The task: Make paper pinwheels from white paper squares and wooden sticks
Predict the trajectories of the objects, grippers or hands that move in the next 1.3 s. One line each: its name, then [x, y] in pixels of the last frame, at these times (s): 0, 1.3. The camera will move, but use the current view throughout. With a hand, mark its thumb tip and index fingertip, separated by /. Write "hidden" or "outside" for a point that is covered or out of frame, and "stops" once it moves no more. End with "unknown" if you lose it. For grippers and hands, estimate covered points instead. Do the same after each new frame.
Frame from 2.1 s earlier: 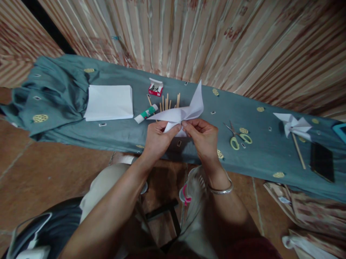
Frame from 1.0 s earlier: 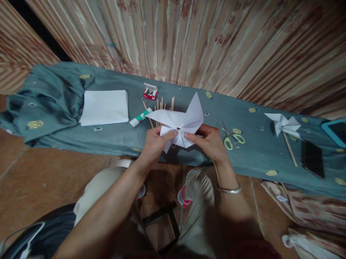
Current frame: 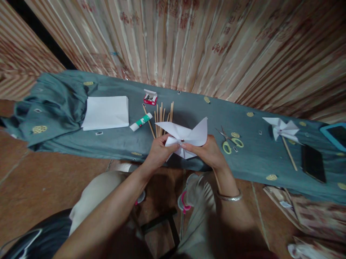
large white paper pinwheel: [182, 138] [205, 144]
left hand: [182, 146]/[180, 140] [150, 130]/[156, 129]
right hand: [181, 146]/[181, 139] [205, 147]/[210, 145]

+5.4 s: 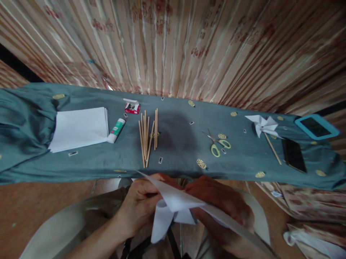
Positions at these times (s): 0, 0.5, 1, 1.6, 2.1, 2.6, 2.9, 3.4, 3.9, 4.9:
large white paper pinwheel: [181, 205] [164, 222] [177, 210] [174, 170] [170, 167] [172, 167] [172, 165] [172, 164] stops
thin wooden stick: hidden [178, 201] [179, 194] hidden hidden hidden hidden hidden hidden hidden
left hand: [177, 196]/[178, 198] [169, 192]/[170, 197] unknown
right hand: [195, 205]/[181, 204] [202, 225]/[180, 207] [195, 216]/[182, 203] [176, 175]/[175, 168] [172, 172]/[173, 166] [173, 171]/[174, 164] [172, 168]/[173, 161] [173, 166]/[174, 161] [173, 163]/[174, 155] [173, 165]/[175, 160]

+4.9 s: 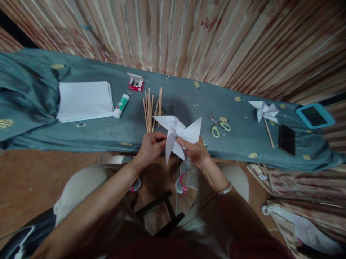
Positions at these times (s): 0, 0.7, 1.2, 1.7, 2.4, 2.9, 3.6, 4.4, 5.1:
large white paper pinwheel: [176, 136] [176, 136] [176, 137] [177, 139] [176, 130] [177, 118] [176, 104] [190, 84] [204, 101]
thin wooden stick: hidden hidden hidden hidden hidden hidden [169, 146] [175, 135] [175, 131]
left hand: [177, 142]/[174, 143] [178, 142]/[174, 144] [177, 143]/[174, 145] [178, 145]/[176, 145] [177, 138]/[174, 134] [176, 130]/[174, 123] [179, 118]/[172, 112] [180, 128]/[180, 125] [174, 135]/[175, 133]
right hand: [176, 138]/[177, 135] [176, 138]/[176, 136] [176, 140]/[177, 137] [177, 142]/[178, 139] [179, 134]/[179, 128] [190, 125]/[191, 116] [164, 152]/[161, 147] [172, 140]/[168, 144] [235, 117]/[245, 80]

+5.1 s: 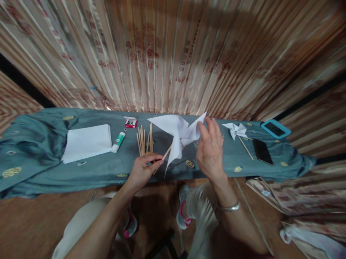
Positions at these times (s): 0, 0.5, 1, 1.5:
large white paper pinwheel: [180, 134] [183, 140] [181, 141] [185, 136]
thin wooden stick: [164, 158] [158, 166] [160, 164] [162, 166]
right hand: [203, 142]/[198, 122] [186, 157]/[175, 154] [213, 152]/[208, 136] [203, 147]/[190, 136]

